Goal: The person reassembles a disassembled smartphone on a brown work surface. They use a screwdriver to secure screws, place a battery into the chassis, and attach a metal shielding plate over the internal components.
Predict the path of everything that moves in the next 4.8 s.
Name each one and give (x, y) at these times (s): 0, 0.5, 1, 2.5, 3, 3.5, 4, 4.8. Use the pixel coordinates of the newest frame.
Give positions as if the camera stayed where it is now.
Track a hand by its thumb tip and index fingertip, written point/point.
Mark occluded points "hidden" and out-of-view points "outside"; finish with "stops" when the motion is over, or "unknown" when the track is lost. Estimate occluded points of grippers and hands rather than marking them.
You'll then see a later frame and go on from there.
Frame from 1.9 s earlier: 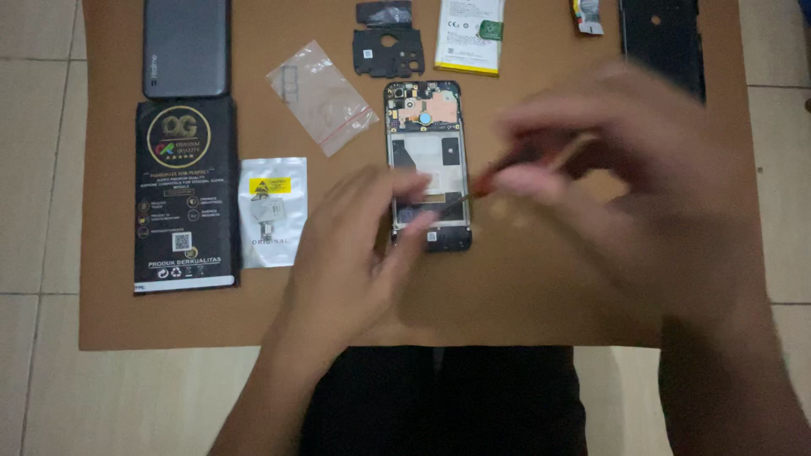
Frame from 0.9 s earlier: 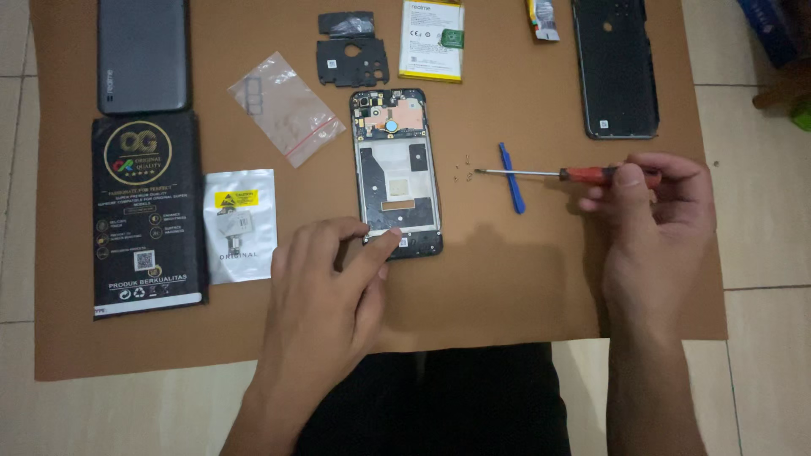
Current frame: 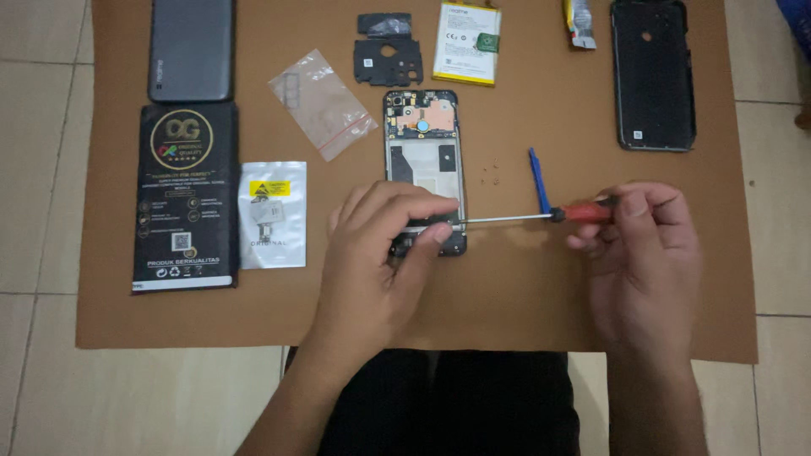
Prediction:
red-handled screwdriver: (560, 214) (554, 214) (553, 222) (509, 212) (494, 212) (482, 216) (451, 215) (451, 216)
left hand: (444, 230)/(449, 206) (436, 229)/(434, 223) (429, 232)/(432, 222) (405, 255)/(408, 243) (400, 266)/(409, 245) (404, 265)/(411, 246) (441, 233)/(434, 206) (451, 237)/(450, 210)
right hand: (638, 200)/(625, 195) (632, 196)/(616, 193) (617, 211)/(641, 197) (522, 214)/(561, 149) (500, 223)/(527, 151) (468, 229)/(486, 149) (422, 245)/(413, 159) (456, 237)/(429, 183)

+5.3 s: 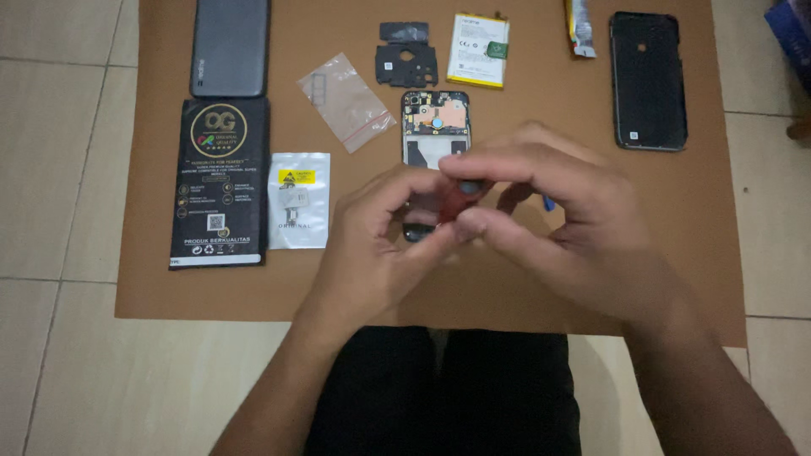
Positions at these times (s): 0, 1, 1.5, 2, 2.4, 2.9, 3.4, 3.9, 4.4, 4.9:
red-handled screwdriver: (456, 201) (474, 205) (464, 200) (462, 200) (452, 196) (448, 197) (445, 197) (453, 199) (481, 184) (616, 167)
left hand: (466, 228)/(456, 196) (468, 233)/(454, 204) (462, 229)/(458, 202) (461, 238)/(452, 191) (456, 233)/(443, 198) (453, 220)/(436, 194) (456, 225)/(428, 206) (460, 228)/(448, 203) (418, 226)/(435, 203) (415, 265)/(448, 233)
right hand: (460, 219)/(442, 166) (460, 238)/(456, 174) (478, 211)/(456, 171) (452, 225)/(437, 179) (447, 215)/(429, 169) (441, 222)/(431, 173) (452, 231)/(437, 164) (461, 228)/(442, 171) (498, 194)/(502, 146) (676, 160)/(684, 157)

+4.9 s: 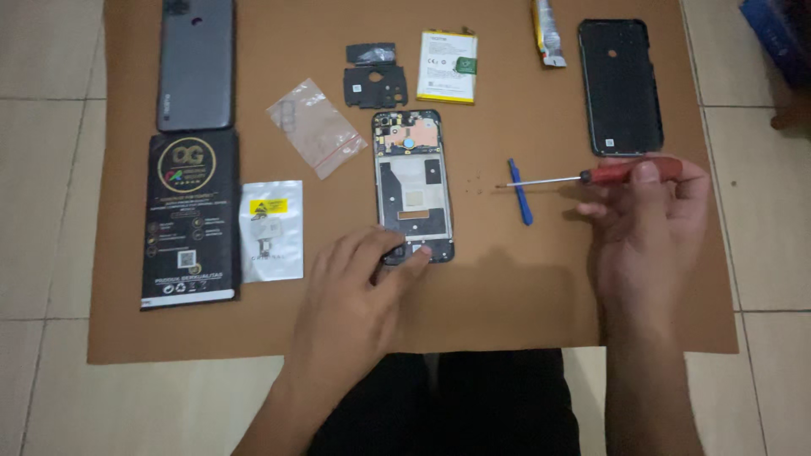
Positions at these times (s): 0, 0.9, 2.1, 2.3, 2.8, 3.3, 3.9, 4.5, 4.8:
red-handled screwdriver: (589, 176) (566, 170) (516, 228) (515, 230) (513, 235) (510, 240) (504, 248) (500, 250) (497, 251)
left hand: (392, 288)/(423, 254) (426, 270)/(441, 238) (413, 247)/(406, 237) (412, 245)/(405, 238) (409, 241)/(404, 237) (407, 244)/(407, 239) (414, 258)/(414, 250) (409, 277)/(408, 263) (411, 280)/(414, 264)
right hand: (647, 168)/(655, 164) (613, 170)/(633, 158) (573, 226)/(584, 203) (572, 227)/(585, 204) (571, 239)/(591, 212) (564, 247)/(596, 218) (551, 252)/(582, 215) (541, 257)/(577, 214) (536, 256)/(566, 214)

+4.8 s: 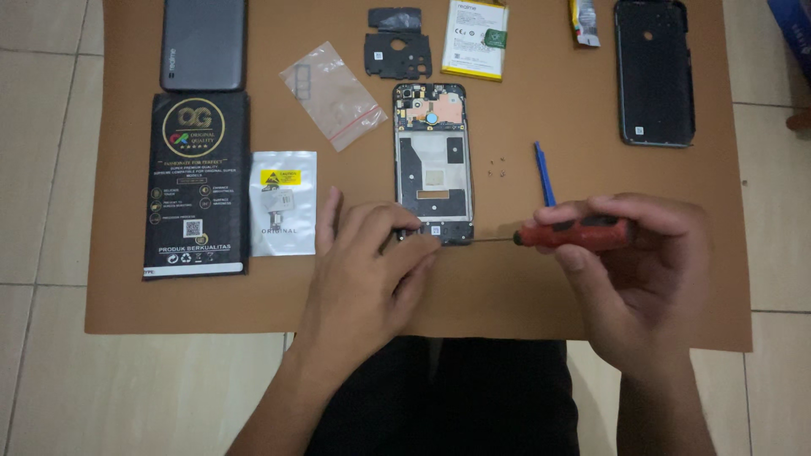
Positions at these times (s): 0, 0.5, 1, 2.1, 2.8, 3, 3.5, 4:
red-handled screwdriver: (523, 237) (518, 239) (507, 236) (496, 222) (479, 225) (478, 225) (479, 227) (480, 219)
left hand: (428, 263)/(433, 246) (429, 268)/(437, 246) (466, 264)/(451, 226) (471, 242)/(470, 201) (470, 236)/(459, 193) (476, 229)/(433, 188) (475, 232)/(445, 189) (472, 227)/(443, 186)
right hand: (564, 244)/(604, 201) (548, 247)/(592, 201) (454, 248)/(507, 206) (487, 247)/(481, 180) (482, 232)/(476, 184) (456, 234)/(492, 182) (462, 258)/(466, 184) (462, 232)/(460, 183)

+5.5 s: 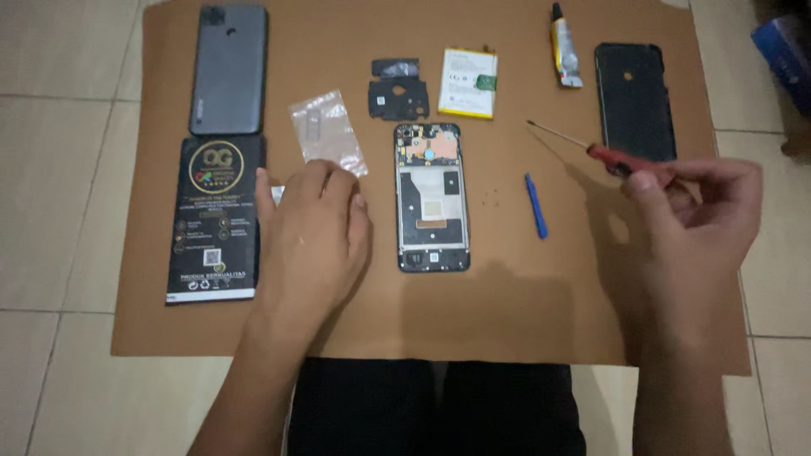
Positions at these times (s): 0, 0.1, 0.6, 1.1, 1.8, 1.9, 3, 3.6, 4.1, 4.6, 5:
red-handled screwdriver: (596, 152) (594, 157) (565, 163) (551, 136) stops
white and yellow phone battery: (468, 84) (468, 84) (468, 84) (468, 84) (468, 84) (474, 72) (435, 180) (433, 198) (431, 203) (429, 211) (430, 211)
clear zip bag with SIM tray: (327, 134) (328, 135) (318, 108) (311, 112) stops
left hand: (358, 200)/(353, 187) (357, 196)/(349, 184) (372, 160)/(369, 153) (398, 110)/(414, 101) (424, 133)/(429, 115) (424, 131)/(429, 112) (421, 165)/(414, 127) (403, 179)/(403, 150) (403, 183)/(407, 157) (403, 190)/(407, 164) (404, 193)/(402, 159)
right hand: (639, 176)/(683, 165) (617, 198)/(660, 185) (575, 179)/(589, 167) (472, 112)/(500, 15) (472, 114)/(498, 7) (474, 118)/(505, 5) (469, 157)/(475, 133) (469, 173)/(471, 155) (459, 178)/(462, 158) (450, 191)/(452, 165) (448, 198)/(454, 167)

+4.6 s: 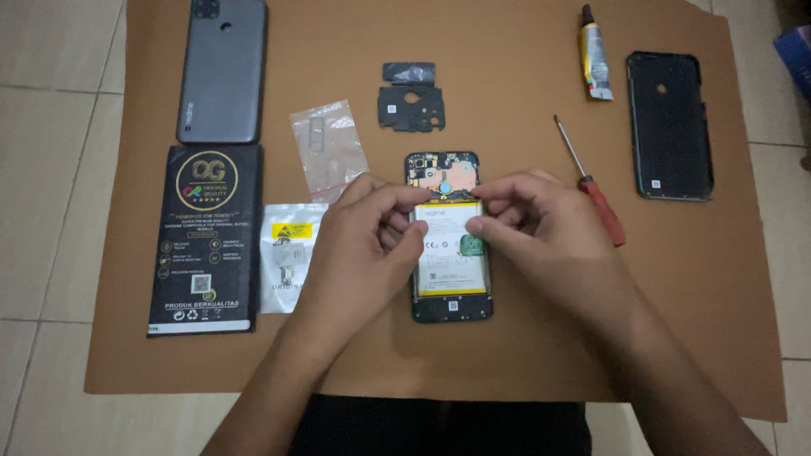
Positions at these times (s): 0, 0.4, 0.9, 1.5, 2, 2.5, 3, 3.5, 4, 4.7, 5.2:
left hand: (423, 226)/(427, 198) (424, 230)/(422, 192) (453, 241)/(452, 204) (458, 238)/(463, 193) (459, 236)/(467, 197) (459, 237)/(463, 204) stops
right hand: (472, 227)/(473, 197) (469, 234)/(475, 199) (473, 243)/(478, 214) (481, 201)/(483, 183) (476, 207)/(476, 201) (476, 209)/(479, 203) (476, 209)/(475, 200) (475, 220)/(473, 206) (478, 215)/(468, 195) stops

